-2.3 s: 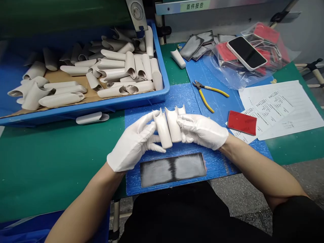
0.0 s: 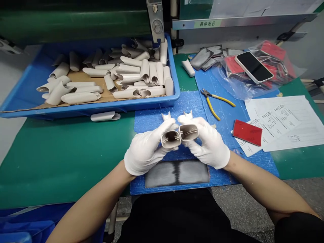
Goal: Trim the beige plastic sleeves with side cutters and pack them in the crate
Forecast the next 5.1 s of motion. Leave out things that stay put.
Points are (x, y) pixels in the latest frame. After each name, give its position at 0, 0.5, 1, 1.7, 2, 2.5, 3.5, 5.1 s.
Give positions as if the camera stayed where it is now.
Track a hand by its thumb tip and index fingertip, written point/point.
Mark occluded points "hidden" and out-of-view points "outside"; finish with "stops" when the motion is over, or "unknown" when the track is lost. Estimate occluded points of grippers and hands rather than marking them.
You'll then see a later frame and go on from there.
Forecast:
yellow-handled side cutters: (214, 101) (214, 101) (214, 100) (216, 96) (216, 96) (214, 98) (181, 132) (208, 98)
beige plastic sleeve: (160, 131) (153, 122) (164, 122) stops
beige plastic sleeve: (189, 132) (201, 117) (191, 117) stops
right hand: (183, 140)/(177, 124) (194, 114)/(199, 120) (204, 111)/(214, 99) (218, 105)/(216, 103) (216, 106)/(213, 103) (213, 106)/(212, 86) (189, 129)/(178, 112) (206, 102)/(214, 97)

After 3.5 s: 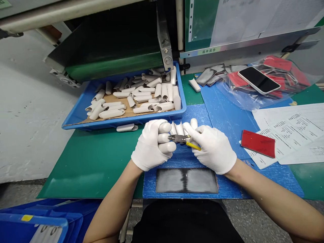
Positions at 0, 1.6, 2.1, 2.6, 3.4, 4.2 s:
yellow-handled side cutters: (186, 140) (213, 110) (217, 113) stops
bunch of three beige plastic sleeves: (165, 137) hidden (162, 159) (182, 136) (183, 141) (180, 139)
right hand: (195, 138)/(184, 123) (212, 114)/(220, 109) (172, 159)/(176, 171) (182, 138)/(186, 133) (185, 140)/(187, 128) (189, 134)/(188, 128)

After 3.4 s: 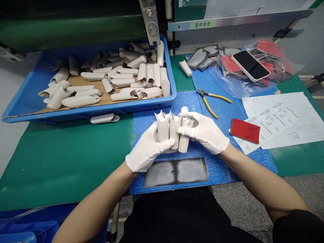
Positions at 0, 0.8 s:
left hand: (177, 138)/(171, 114) (156, 119)/(172, 113)
right hand: (175, 131)/(178, 118) (181, 124)/(179, 117)

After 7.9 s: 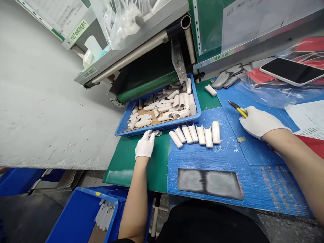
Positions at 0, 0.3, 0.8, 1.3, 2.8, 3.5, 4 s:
yellow-handled side cutters: (239, 110) (238, 111) (235, 112) (237, 112) (233, 114) (230, 116) (229, 117)
beige plastic sleeve: (154, 134) (154, 135) (166, 138) (171, 142) (144, 168) (176, 139) (171, 141)
bunch of three beige plastic sleeves: hidden hidden hidden hidden (131, 172) (162, 135) (176, 164)
left hand: (153, 133)/(152, 131) (156, 138)/(153, 133) (165, 143)/(169, 138) (167, 133)/(164, 146) (144, 168)/(134, 167) (169, 131)/(155, 124) (180, 164)/(177, 156)
right hand: (242, 118)/(244, 114) (242, 119)/(244, 115) (240, 121)/(240, 117) (240, 121)/(239, 117) (237, 122)/(237, 118) (237, 122)/(234, 117) (236, 124)/(232, 117)

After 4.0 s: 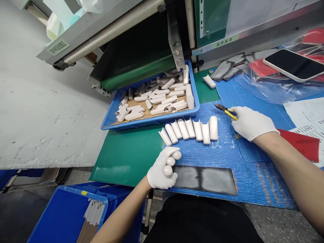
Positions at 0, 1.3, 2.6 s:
yellow-handled side cutters: (227, 112) (203, 135) (202, 146)
bunch of three beige plastic sleeves: (171, 162) (180, 137) (178, 134)
left hand: (175, 162)/(172, 153) (185, 145)/(182, 120) (184, 139)/(178, 118)
right hand: (233, 120)/(229, 112) (211, 136)/(205, 115) (212, 140)/(198, 124)

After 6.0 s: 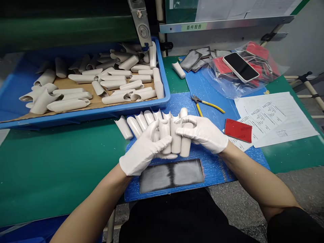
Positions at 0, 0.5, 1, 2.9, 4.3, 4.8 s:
bunch of three beige plastic sleeves: (175, 136) (171, 130) (173, 130) (168, 137) hidden (172, 145)
left hand: (174, 135)/(170, 118) (164, 129)/(166, 113) (165, 129)/(167, 112) unknown
right hand: (174, 132)/(174, 126) (178, 132)/(174, 117) (179, 115)/(182, 123) (180, 140)/(173, 114) unknown

